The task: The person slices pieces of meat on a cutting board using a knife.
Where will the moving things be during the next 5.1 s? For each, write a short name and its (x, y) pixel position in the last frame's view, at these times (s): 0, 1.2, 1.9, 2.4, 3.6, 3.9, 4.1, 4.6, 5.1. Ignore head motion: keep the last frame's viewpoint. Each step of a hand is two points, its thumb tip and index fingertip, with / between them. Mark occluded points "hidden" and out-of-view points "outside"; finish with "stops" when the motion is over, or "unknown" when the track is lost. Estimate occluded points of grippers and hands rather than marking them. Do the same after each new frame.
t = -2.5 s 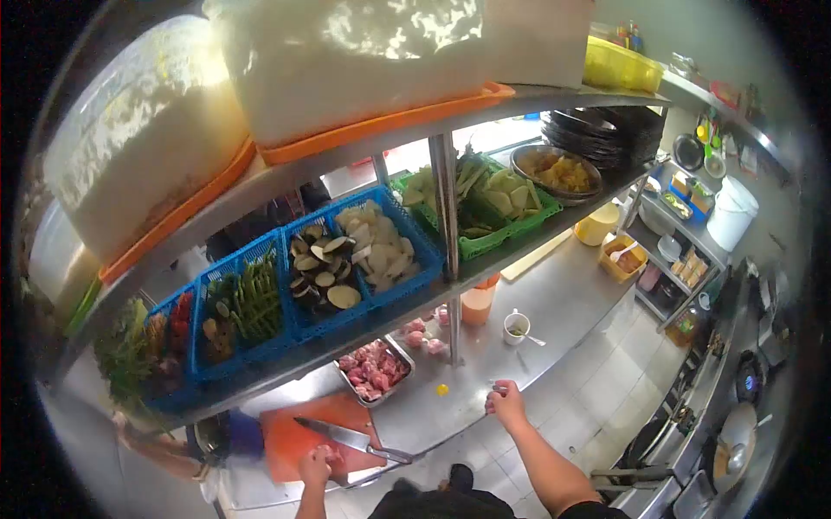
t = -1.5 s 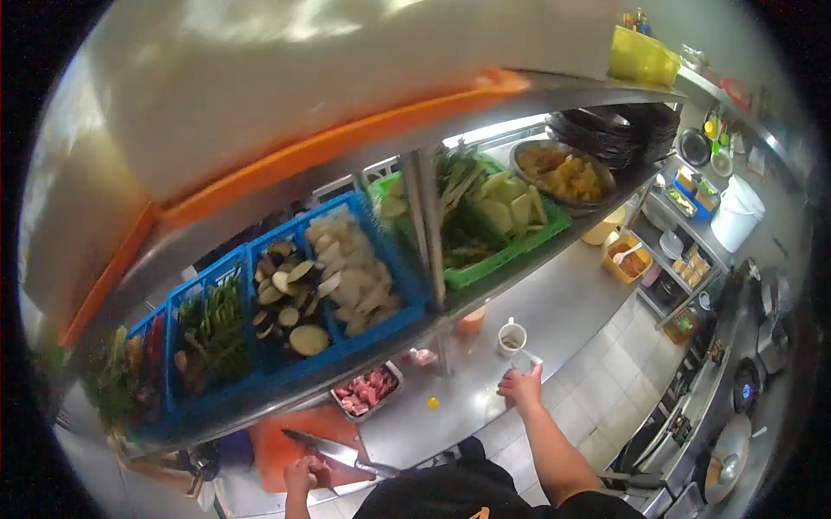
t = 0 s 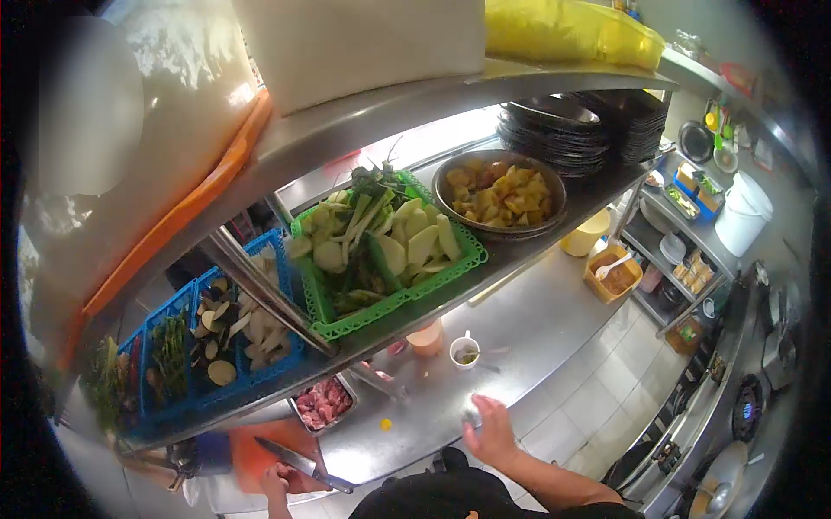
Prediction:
larger piece of raw meat: (288, 475) (287, 474) (285, 472) (285, 472) (286, 473) (286, 477) (309, 481) (376, 456) (380, 453)
small clear plastic bag: (286, 474) (284, 473) (283, 471) (283, 471) (285, 472) (284, 476) (308, 480) (374, 457) (378, 452)
white mug with spoon: (465, 352) (465, 352) (465, 352) (465, 352) (460, 339) (458, 327) stops
left hand: (279, 476)/(278, 471) (276, 474)/(276, 471) (279, 474)/(278, 472) (279, 475)/(277, 470) (280, 472)/(284, 474) (277, 472)/(281, 473) (300, 480)/(304, 479) (369, 461)/(371, 468) (382, 456)/(379, 457)
right hand: (469, 425)/(477, 396) (446, 444)/(442, 427) (445, 445)/(442, 427) (448, 441)/(446, 428) (457, 360)/(474, 340) (458, 353)/(471, 335) (445, 391)/(444, 382) (401, 434)/(400, 429) (374, 448)/(377, 442)

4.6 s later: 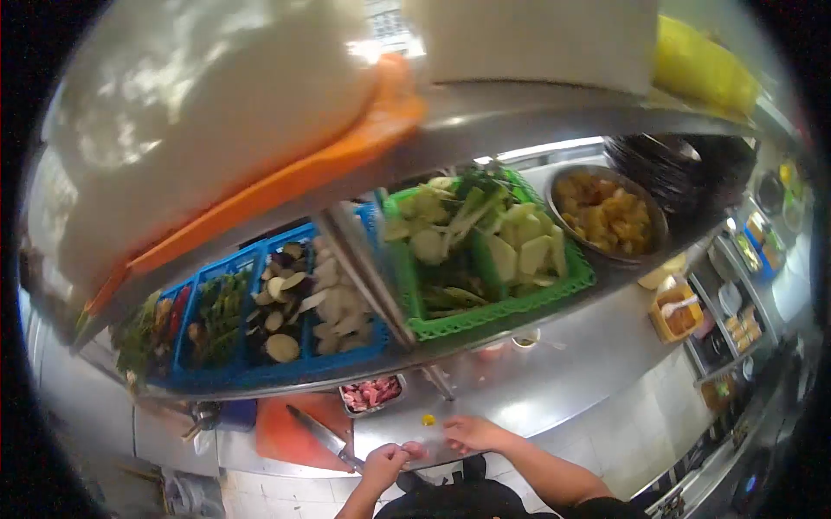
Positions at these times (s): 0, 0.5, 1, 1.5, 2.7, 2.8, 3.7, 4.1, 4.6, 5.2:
large kitchen knife with dark handle: (330, 441) (330, 441) (330, 441) (330, 441) (330, 441) (330, 441) (320, 428) (326, 444) (325, 436) (335, 425)
larger piece of raw meat: (412, 450) (418, 446) (412, 447) (416, 454) (402, 444) (387, 445) (299, 421) (328, 426) (343, 426) (306, 436)
small clear plastic bag: (409, 450) (414, 448) (415, 448) (418, 453) (390, 446) (372, 447) (257, 428) (273, 434) (295, 429) (249, 436)
left hand: (404, 454)/(403, 460) (420, 453)/(415, 452) (415, 443)/(407, 449) (415, 445)/(421, 456) (381, 440)/(379, 445) (367, 441)/(365, 447) (267, 425)/(270, 428) (297, 429)/(298, 431) (317, 431)/(322, 431) (263, 427)/(264, 431)
right hand: (444, 434)/(443, 427) (412, 443)/(416, 436) (417, 443)/(423, 440) (425, 450)/(425, 446) (402, 436)/(399, 434) (383, 434)/(382, 435) (326, 448)/(325, 435) (328, 465)/(331, 456) (328, 461)/(332, 454) (334, 460)/(335, 447)

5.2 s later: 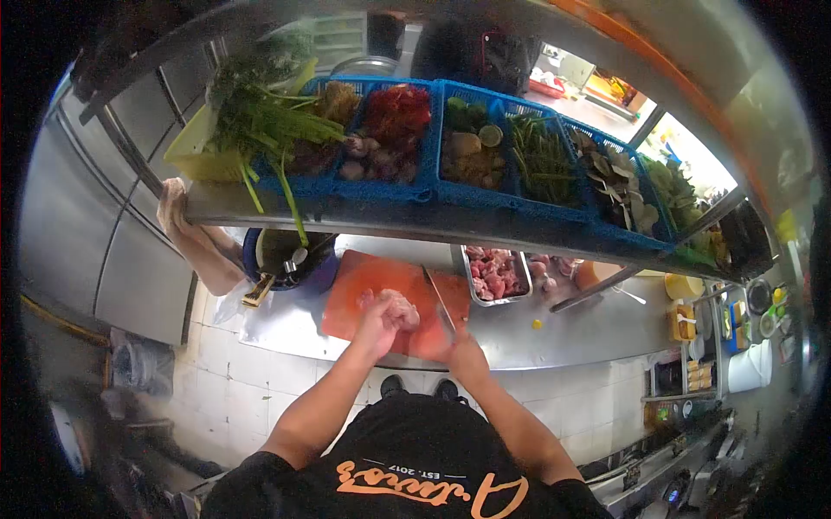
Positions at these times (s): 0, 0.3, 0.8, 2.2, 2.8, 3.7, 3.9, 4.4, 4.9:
larger piece of raw meat: (408, 318) (410, 320) (410, 320) (425, 334) (411, 326) (412, 320) (414, 324) (420, 335) (422, 334)
small clear plastic bag: (397, 308) (377, 280) (356, 279) (359, 249) stops
left hand: (393, 297)/(391, 303) (376, 271)/(374, 276) (361, 287)/(357, 279) (423, 338)/(428, 330) (412, 334)/(417, 324) (415, 328)/(419, 316) (414, 330)/(420, 321) (419, 338)/(422, 331) (417, 338)/(422, 329)
right hand: (450, 350)/(454, 335) (455, 340)/(456, 325) (520, 376)/(519, 365) (458, 353)/(461, 335) (483, 467)/(484, 469) outside outside outside (429, 515)/outside

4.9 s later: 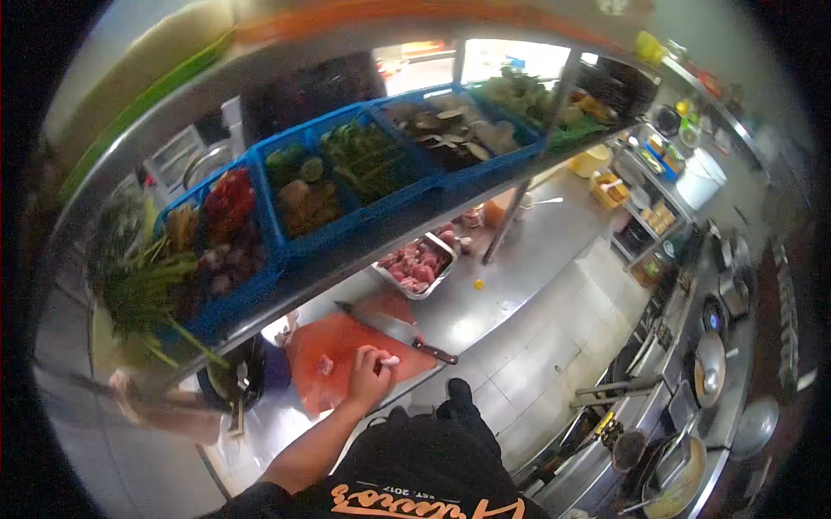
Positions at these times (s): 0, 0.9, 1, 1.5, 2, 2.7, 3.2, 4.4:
large kitchen knife with dark handle: (397, 331) (418, 354) (423, 353) (400, 355) (409, 342) (405, 354) (425, 355) (370, 347)
left hand: (385, 367)/(383, 358) (387, 362)/(381, 355) (387, 362)/(380, 355) (387, 365)/(381, 360) (374, 375)/(370, 369) (385, 356)/(377, 350) stops
right hand: (520, 491)/(525, 496) (455, 357)/(447, 347) (461, 356)/(456, 349) (435, 366)/(433, 359) (432, 357)/(432, 350) (429, 372)/(424, 364) (463, 364)/(459, 356) (408, 363)/(397, 352)

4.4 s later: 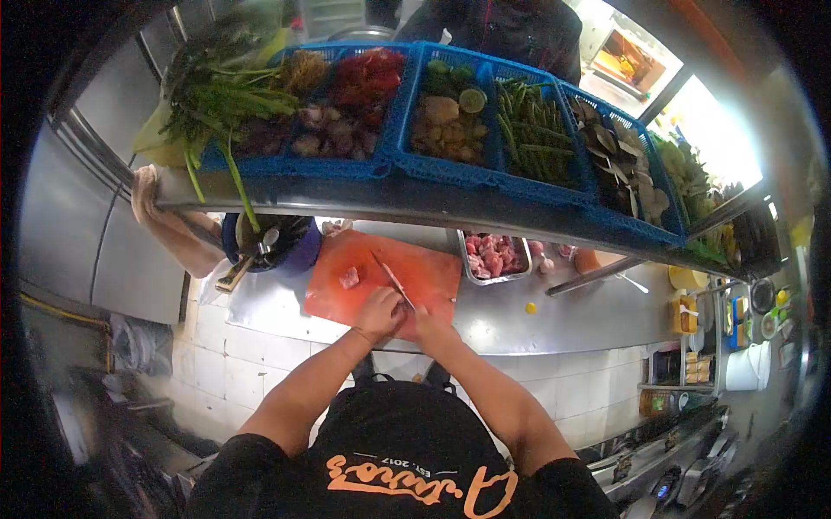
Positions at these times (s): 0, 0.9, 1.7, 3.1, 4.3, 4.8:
large kitchen knife with dark handle: (401, 292) (425, 322) (431, 332) (416, 335) (428, 344) (499, 351)
larger piece of raw meat: (400, 305) (396, 302) (395, 309) (401, 305) (403, 275) (447, 242)
left hand: (400, 310)/(399, 299) (397, 309)/(394, 299) (387, 312)/(384, 306) (385, 317)/(380, 310) (411, 278)/(407, 267) (453, 211)/(450, 229)
right hand: (423, 330)/(421, 313) (444, 348)/(441, 337) (465, 361)/(461, 350) (440, 361)/(437, 347) (426, 359)/(421, 344) (500, 392)/(504, 372)

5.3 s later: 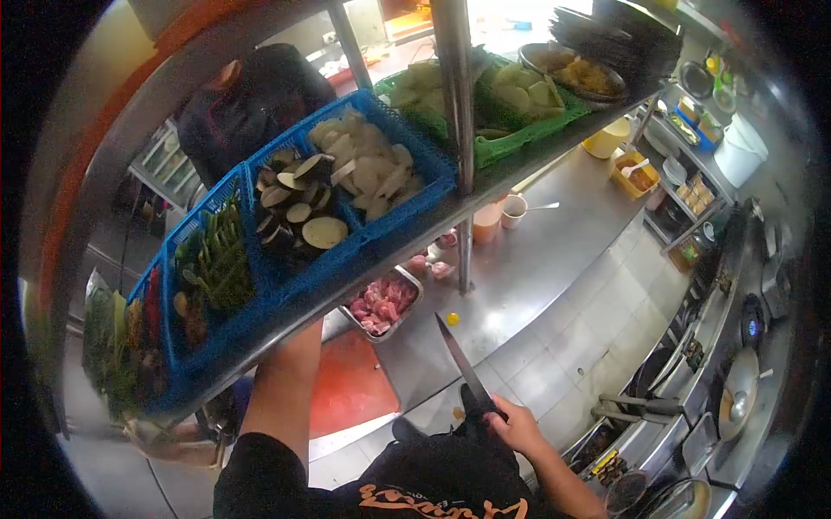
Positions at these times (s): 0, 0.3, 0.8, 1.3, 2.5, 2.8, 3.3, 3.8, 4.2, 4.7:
large kitchen knife with dark handle: (470, 376) (454, 372) (383, 389) (373, 409) (343, 387) (364, 406) (354, 392) (363, 394) (386, 386) (374, 397)
small piece of raw meat: (289, 404) (289, 404) (320, 399) (339, 407) (344, 403) (344, 402) (339, 395) (350, 404) (350, 401) (352, 386)
left hand: (310, 273)/(314, 284) (292, 330)/(288, 330) (330, 399)/(322, 392) (346, 412)/(337, 404) (357, 405)/(344, 396) (358, 402)/(344, 396) (350, 401)/(342, 394) (359, 402)/(352, 398) (359, 402)/(353, 391) (355, 388)/(350, 383)
right hand: (491, 416)/(489, 396) (484, 408)/(475, 389) (414, 412)/(411, 397) (405, 426)/(404, 416) (364, 409)/(368, 398) (389, 424)/(389, 408) (385, 408)/(380, 397) (386, 410)/(382, 397) (400, 406)/(399, 395) (400, 414)/(384, 399)

